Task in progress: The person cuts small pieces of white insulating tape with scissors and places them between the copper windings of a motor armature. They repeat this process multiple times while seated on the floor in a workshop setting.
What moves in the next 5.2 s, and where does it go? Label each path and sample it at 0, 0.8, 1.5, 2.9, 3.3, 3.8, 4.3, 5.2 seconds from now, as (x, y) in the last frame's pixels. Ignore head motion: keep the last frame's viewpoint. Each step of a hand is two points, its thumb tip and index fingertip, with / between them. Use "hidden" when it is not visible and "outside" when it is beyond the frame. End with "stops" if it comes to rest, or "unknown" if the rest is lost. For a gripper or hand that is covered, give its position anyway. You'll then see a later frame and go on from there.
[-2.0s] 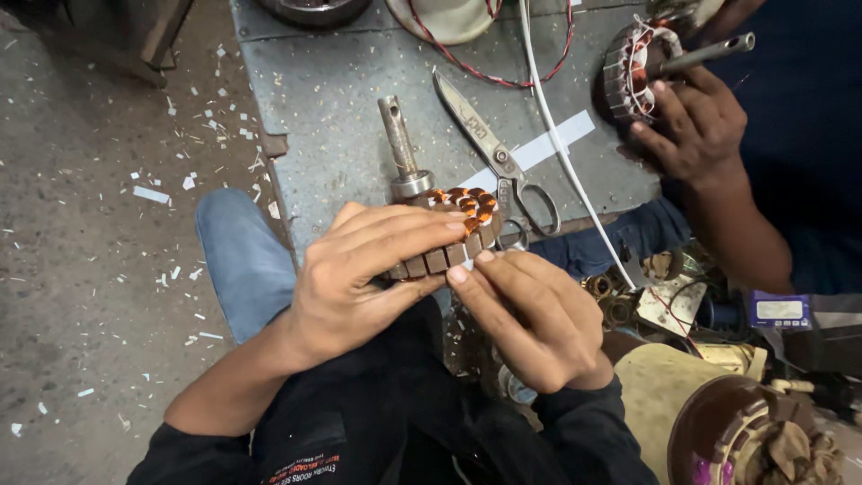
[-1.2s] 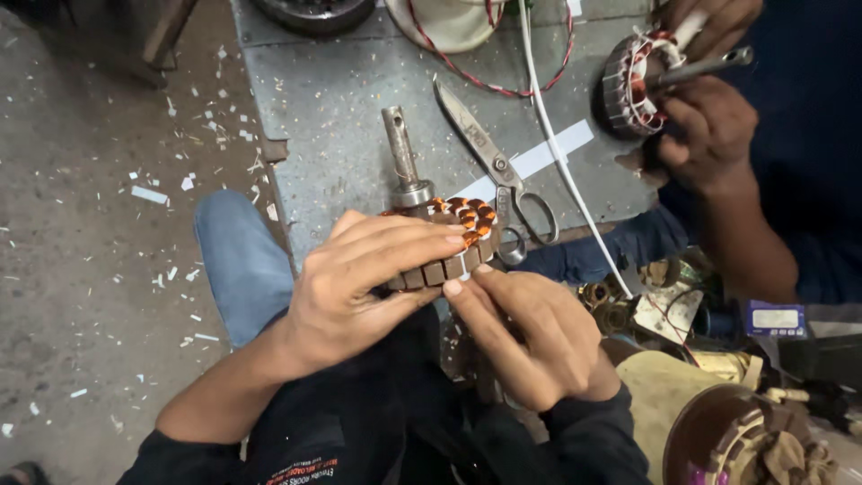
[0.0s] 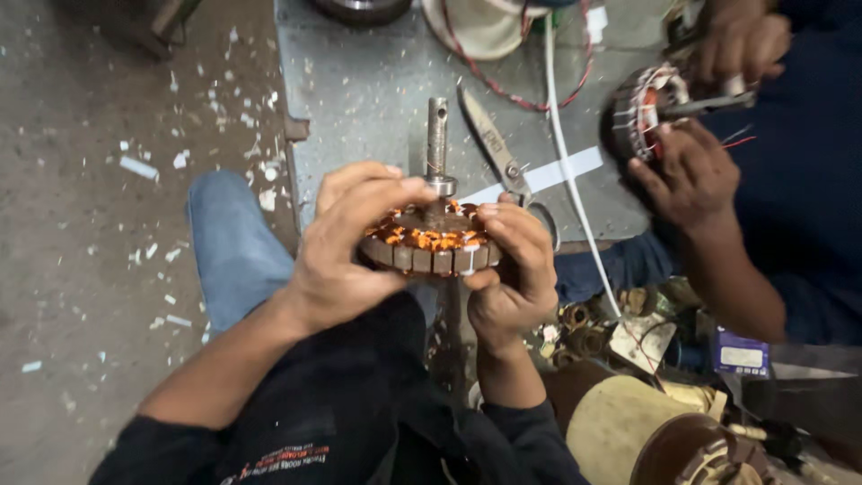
copper-wound motor armature with steel shaft: (432, 237) (426, 237) (388, 201) (414, 154) stops
large metal scissors: (512, 171) (512, 171) (501, 207) hidden (568, 286) (564, 288) (437, 350) (405, 314)
long white insulating strip: (537, 178) (537, 178) (537, 178) (537, 178) (475, 231) (456, 249) (473, 231) (468, 246)
left hand: (427, 269)/(410, 194) (435, 274)/(441, 226) (382, 174)/(376, 110) (374, 351)/(369, 298) (384, 347)/(382, 283) (359, 324)/(381, 314) (391, 274)/(381, 239) (378, 280)/(372, 234)
right hand: (465, 282)/(495, 223) (454, 254)/(462, 254) (514, 277)/(524, 249) (536, 304)/(574, 282) (523, 309)/(555, 287) (516, 315)/(557, 280) (400, 389)/(430, 328) (372, 378)/(396, 299)

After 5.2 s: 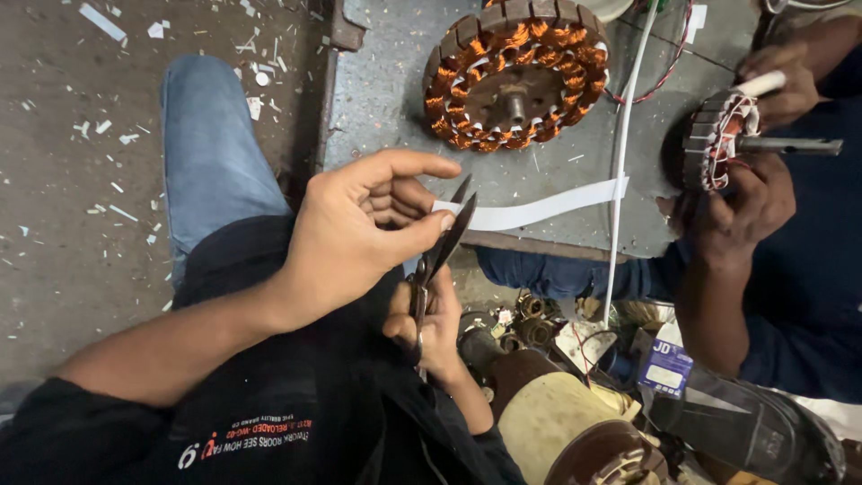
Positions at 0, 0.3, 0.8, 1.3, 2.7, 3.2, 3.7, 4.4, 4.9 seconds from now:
copper-wound motor armature with steel shaft: (515, 78) (515, 78) (515, 78) (515, 78) (478, 92) (442, 177) (443, 196) (440, 208) (440, 208)
large metal scissors: (432, 261) (436, 260) (432, 264) (435, 268) (545, 163) stops
long white insulating strip: (533, 210) (544, 187) stops
small white insulation piece: hidden (455, 214) (448, 211) (450, 215) (518, 261) (507, 274) (490, 240) (494, 248) (498, 244)
left hand: (444, 221)/(451, 167) (442, 221)/(453, 195) (443, 217)/(455, 165) (447, 228)/(453, 174) (523, 110)/outside (451, 221)/(477, 155) (454, 266)/(483, 175) (462, 249)/(495, 198) (463, 244)/(500, 197)
right hand: (380, 317)/(418, 242) (391, 316)/(425, 242) (383, 323)/(420, 250) (380, 304)/(412, 256) (523, 268)/(543, 260) (510, 278)/(535, 286) (477, 243)/(495, 255) (481, 259)/(491, 256) (480, 257)/(491, 250)

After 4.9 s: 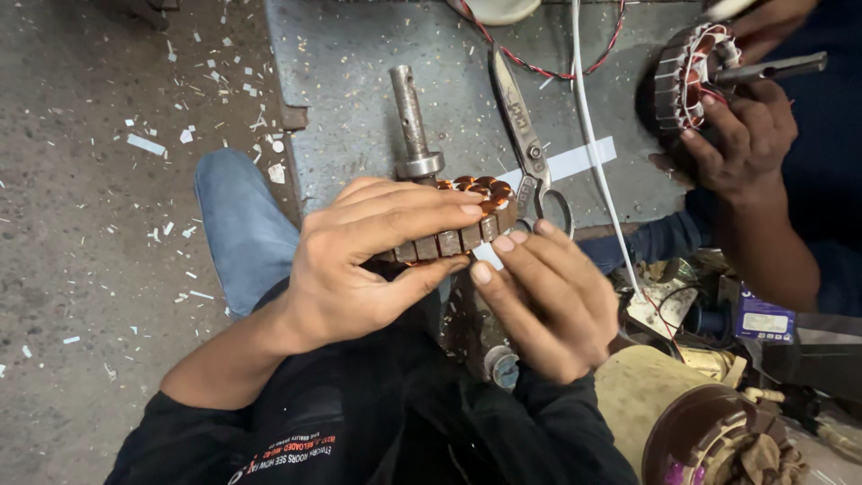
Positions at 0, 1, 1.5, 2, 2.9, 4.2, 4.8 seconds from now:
copper-wound motor armature with steel shaft: (439, 229) (442, 224) (442, 241) (441, 226) (439, 236) (439, 213) (437, 203)
small white insulation piece: (486, 255) (481, 258) (473, 278) (475, 273) (496, 250) hidden hidden
left hand: (452, 263)/(466, 211) (454, 272)/(462, 214) (468, 312)/(459, 230) (478, 297)/(466, 246) (454, 261)/(403, 164) (447, 255)/(429, 182) (443, 212)/(432, 162)
right hand: (476, 270)/(476, 263) (485, 271)/(472, 259) (461, 290)/(501, 222) (467, 267)/(493, 235) (491, 269)/(526, 209) (497, 207)/(511, 209) (511, 205)/(517, 200)

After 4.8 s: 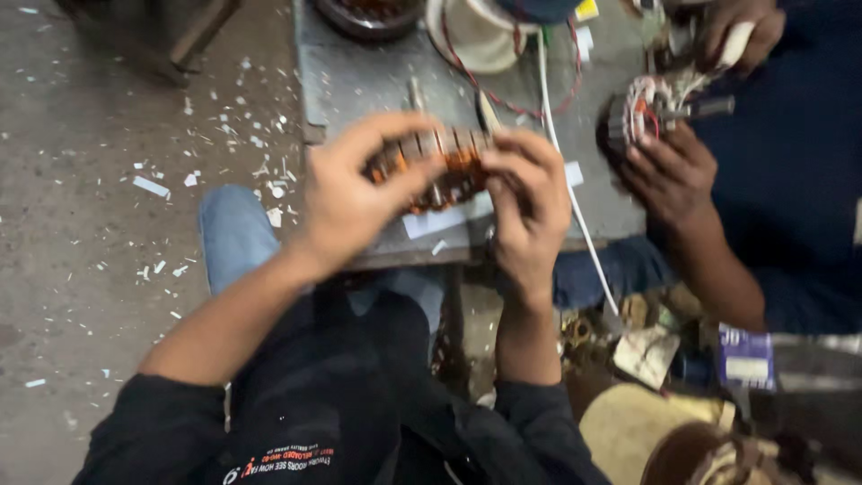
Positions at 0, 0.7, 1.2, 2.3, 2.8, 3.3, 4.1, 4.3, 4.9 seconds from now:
copper-wound motor armature with steel shaft: (431, 164) (428, 148) (419, 147) (472, 90) (441, 100) stops
large metal scissors: (490, 119) (531, 162) (541, 189) (576, 190) (588, 187) (614, 232) (447, 305) (444, 293) (453, 291)
long white insulating strip: (474, 207) (474, 207) (474, 207) (474, 207) (474, 207) (502, 187) (481, 189) (483, 190) (477, 200)
left hand: (435, 163)/(428, 121) (416, 148)/(402, 92) (406, 161)/(391, 83) (478, 77)/(463, 8) (444, 270)/(453, 218) (408, 261)/(429, 247) (414, 219)/(421, 193) (417, 228)/(417, 194) (416, 228)/(415, 196)
right hand: (490, 172)/(494, 162) (533, 224)/(546, 175) (556, 248)/(565, 216) (566, 269)/(584, 237) (568, 266)/(596, 232) (569, 291)/(617, 248) (430, 363)/(438, 289) (427, 353)/(432, 272) (413, 343)/(432, 285)

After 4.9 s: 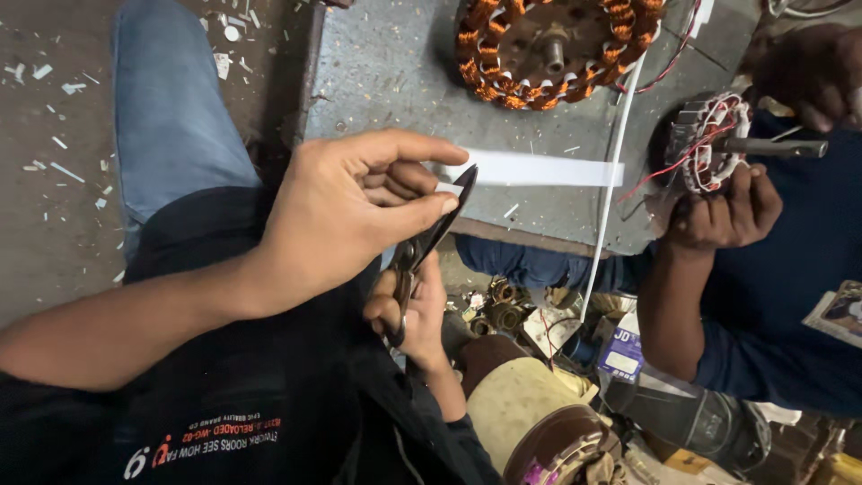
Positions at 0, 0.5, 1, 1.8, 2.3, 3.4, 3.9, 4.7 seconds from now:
copper-wound motor armature with steel shaft: (558, 38) (558, 38) (558, 38) (558, 38) (558, 38) (492, 82) (448, 206) (443, 215)
large metal scissors: (423, 245) (422, 252) (416, 254) (539, 170) (527, 147) stops
small white insulation piece: (448, 190) (446, 185) (441, 195) (435, 181) (464, 231) (495, 281) (512, 282) (482, 264)
left hand: (444, 199)/(455, 153) (438, 192)/(458, 137) (440, 204)/(457, 142) (423, 188)/(440, 159) (454, 235)/(472, 208) (517, 75)/outside (441, 240)/(471, 180) (446, 265)/(480, 213)
right hand: (370, 301)/(403, 236) (364, 304)/(405, 234) (360, 292)/(398, 239) (500, 216)/(581, 175) (477, 251)/(505, 216) (496, 288)/(516, 276) (499, 279)/(524, 302) (467, 267)/(483, 270)

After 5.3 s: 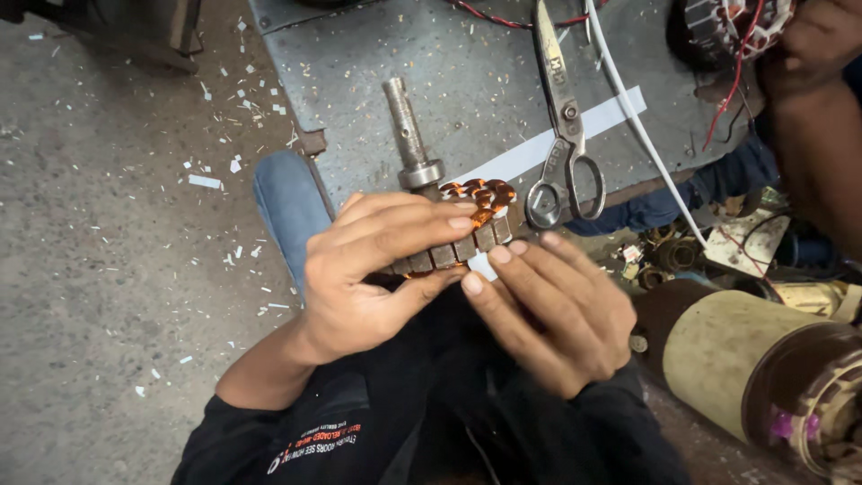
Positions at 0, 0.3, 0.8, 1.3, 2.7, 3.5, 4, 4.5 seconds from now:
copper-wound motor armature with steel shaft: (442, 234) (450, 231) (453, 224) (449, 216) (397, 200) (392, 270) (373, 258) (339, 277)
small white insulation piece: (482, 267) (483, 265) (484, 265) (480, 257) (463, 261) hidden hidden hidden
left hand: (457, 269)/(458, 224) (460, 272)/(456, 220) (462, 277)/(454, 226) (465, 284)/(457, 229) (469, 288)/(442, 235) (423, 254)/(396, 187) (431, 251)/(411, 202) (392, 200)/(373, 115)
right hand: (481, 275)/(469, 271) (494, 294)/(482, 278) (497, 284)/(479, 269) (496, 274)/(482, 270) (464, 286)/(487, 235) (478, 237)/(512, 220) (461, 221)/(463, 228) (461, 224)/(444, 188)

